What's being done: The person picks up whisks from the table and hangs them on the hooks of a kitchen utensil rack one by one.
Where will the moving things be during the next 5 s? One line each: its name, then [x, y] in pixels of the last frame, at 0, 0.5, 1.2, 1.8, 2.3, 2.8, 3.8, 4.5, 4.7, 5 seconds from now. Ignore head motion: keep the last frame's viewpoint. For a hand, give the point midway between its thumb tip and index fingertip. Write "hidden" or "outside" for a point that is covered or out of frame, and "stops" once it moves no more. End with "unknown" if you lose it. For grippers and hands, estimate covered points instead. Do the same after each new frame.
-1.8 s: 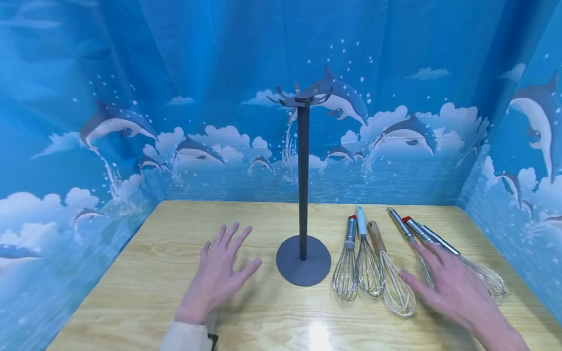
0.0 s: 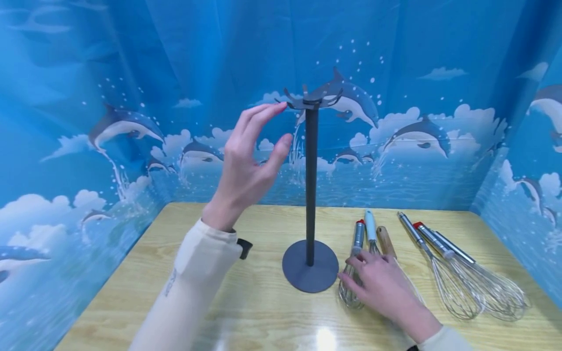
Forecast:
steel whisk with red cap: [356, 255] [356, 255] [359, 254] [347, 254] [345, 252] [351, 247] [361, 214] [381, 194] [384, 186] [386, 178]
left hand: [287, 122] [298, 112] [309, 100] [310, 101] [310, 103] stops
right hand: [342, 271] [343, 276] [351, 268] [339, 272] [339, 265] [351, 256] [365, 229] [385, 214] [388, 206] [390, 197]

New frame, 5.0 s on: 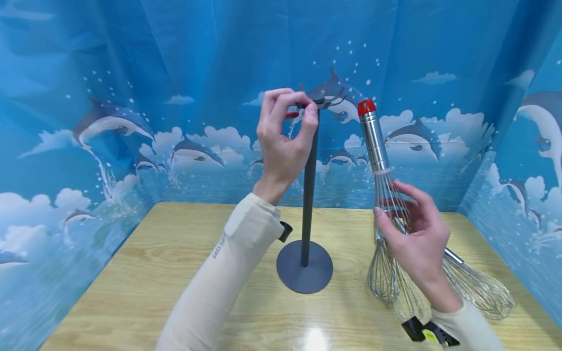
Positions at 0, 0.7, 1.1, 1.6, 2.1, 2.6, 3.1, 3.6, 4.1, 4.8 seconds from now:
steel whisk with red cap: [384, 179] [377, 163] [378, 159] [384, 153] [381, 155] [349, 168] [331, 169] [327, 161] stops
right hand: [387, 198] [381, 181] [381, 178] [388, 170] [386, 170] [349, 190] [331, 198] [331, 203] [347, 215] [360, 251]

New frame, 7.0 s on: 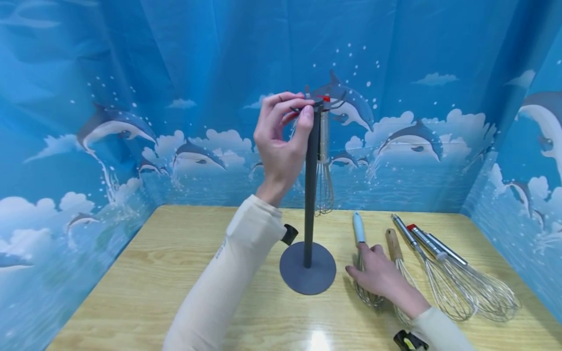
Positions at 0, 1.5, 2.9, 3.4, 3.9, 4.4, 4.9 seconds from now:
light blue handled whisk: [363, 252] [367, 212] [377, 175] [370, 171] stops
right hand: [353, 255] [365, 217] [377, 190] [374, 190] [372, 189] [372, 187] [377, 184]

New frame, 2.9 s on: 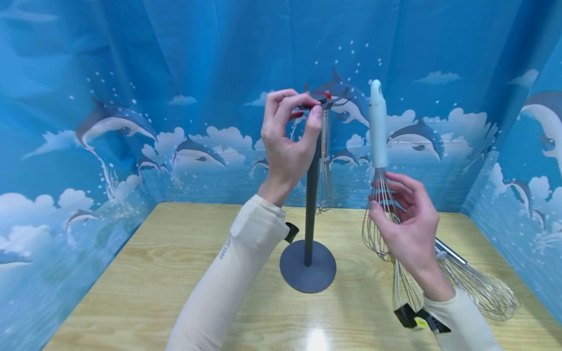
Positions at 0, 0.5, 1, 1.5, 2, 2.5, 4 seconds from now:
light blue handled whisk: [380, 174] [373, 169] [369, 169] [369, 166] [372, 166] [370, 168] [331, 166]
right hand: [379, 189] [375, 188] [374, 188] [374, 186] [379, 183] [378, 183] [349, 199]

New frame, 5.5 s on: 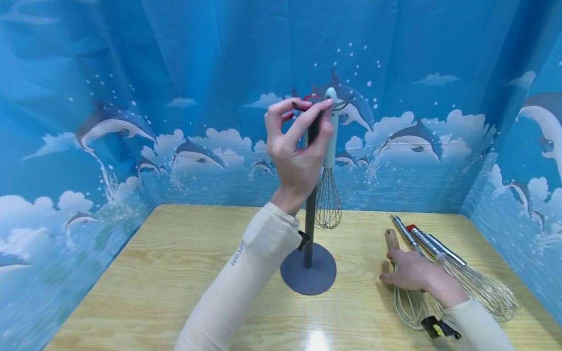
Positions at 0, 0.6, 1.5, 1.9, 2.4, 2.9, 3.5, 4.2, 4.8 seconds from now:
wooden handled whisk: [399, 267] [395, 263] [390, 256] [395, 236] [397, 211] [399, 199] [399, 188] [391, 170] [384, 162]
left hand: [328, 108] [333, 107] [309, 109] [316, 108] [317, 108] stops

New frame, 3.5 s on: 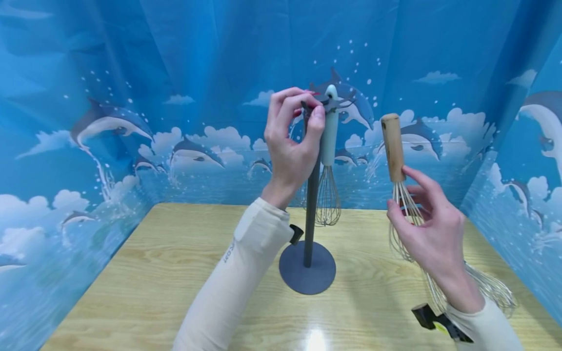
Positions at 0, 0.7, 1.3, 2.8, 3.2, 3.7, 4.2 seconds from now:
wooden handled whisk: [400, 187] [393, 170] [385, 161] [381, 159] [381, 157] [378, 156] [377, 155]
right hand: [397, 186] [390, 172] [380, 163] [376, 160] stops

